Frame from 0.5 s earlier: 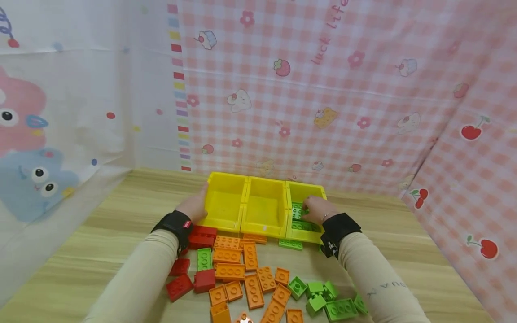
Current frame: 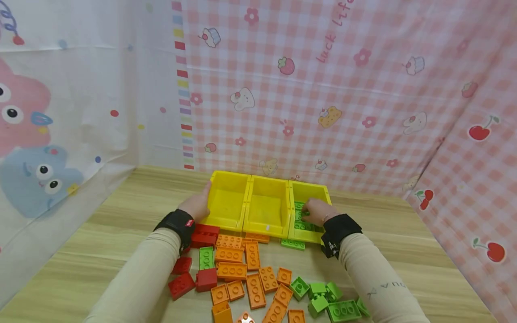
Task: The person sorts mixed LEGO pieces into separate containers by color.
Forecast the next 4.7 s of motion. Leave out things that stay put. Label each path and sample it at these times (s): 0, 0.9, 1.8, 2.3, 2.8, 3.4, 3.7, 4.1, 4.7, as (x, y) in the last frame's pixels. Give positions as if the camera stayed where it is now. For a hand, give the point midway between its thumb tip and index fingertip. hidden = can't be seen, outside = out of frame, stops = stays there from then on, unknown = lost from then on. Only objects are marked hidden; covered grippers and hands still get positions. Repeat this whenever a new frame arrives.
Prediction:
flat green studded LEGO plate: (333, 250) (333, 250) (334, 249) (333, 252) (333, 258) (310, 215) (304, 208) (301, 209) (300, 213)
right hand: (299, 215) (315, 219) (334, 243) (335, 249) (334, 256) (315, 218) (308, 208) (303, 206) (301, 210)

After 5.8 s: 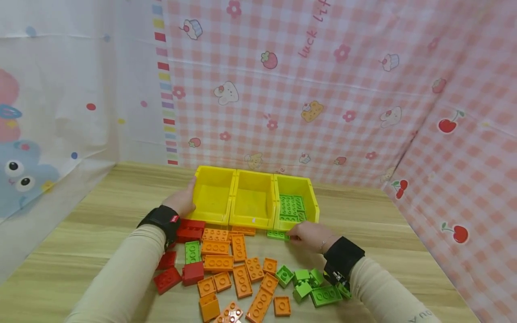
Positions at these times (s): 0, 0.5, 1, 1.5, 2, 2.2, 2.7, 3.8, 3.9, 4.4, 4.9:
flat green studded LEGO plate: (277, 235) (282, 241) (287, 235) (290, 207) (288, 193) (286, 193) (285, 196) hidden hidden hidden hidden
right hand: (287, 238) (289, 243) (294, 236) (297, 208) (294, 195) (292, 194) (289, 196) (315, 238) (323, 246) (337, 274) (339, 279)

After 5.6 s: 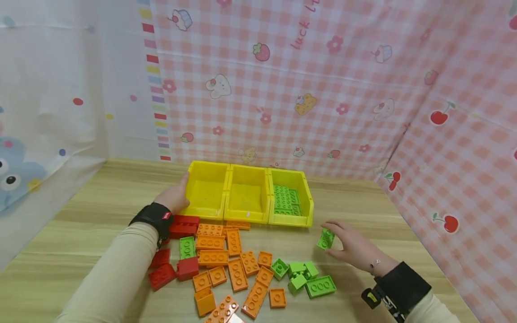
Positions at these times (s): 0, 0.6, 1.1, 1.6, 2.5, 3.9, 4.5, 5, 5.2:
rectangular green LEGO piece: (326, 240) (307, 217) (299, 207) (295, 205) (296, 209) hidden hidden hidden hidden
right hand: (319, 235) (300, 214) (293, 205) (292, 204) (294, 210) (315, 269) (321, 284) (323, 288) (323, 289)

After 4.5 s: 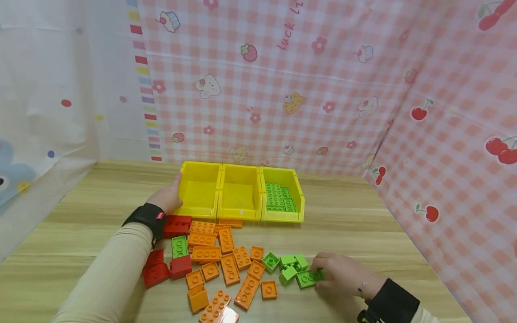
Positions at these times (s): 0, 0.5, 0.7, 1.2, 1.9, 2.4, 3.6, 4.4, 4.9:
rectangular green LEGO piece: (310, 278) (310, 280) (308, 283) (304, 261) (284, 187) (275, 189) (280, 190) hidden hidden
right hand: (310, 276) (313, 279) (312, 280) (306, 257) (284, 191) (280, 188) (280, 197) (269, 243) (264, 258)

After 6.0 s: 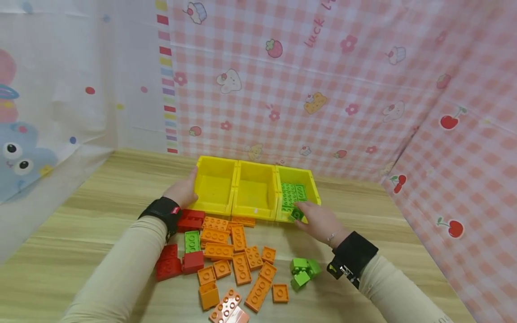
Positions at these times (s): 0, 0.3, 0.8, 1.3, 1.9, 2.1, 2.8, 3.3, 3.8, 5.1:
small square green LEGO piece: (297, 214) (292, 202) (287, 205) stops
small green LEGO brick: (300, 265) (300, 265) (300, 265) (300, 265) (300, 265) (300, 265) (297, 264) (293, 260) (306, 217) (297, 205)
right hand: (291, 211) (287, 202) (283, 204) (283, 208) (296, 236) (296, 248) (293, 258) (291, 256) (298, 220) (292, 209)

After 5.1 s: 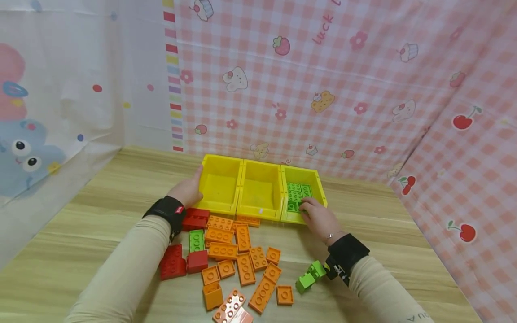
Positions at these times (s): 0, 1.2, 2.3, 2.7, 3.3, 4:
small green LEGO brick: (317, 270) (317, 270) (318, 271) (319, 254) (319, 213) (311, 207)
right hand: (297, 209) (299, 218) (313, 264) (313, 249) (311, 211) (308, 204)

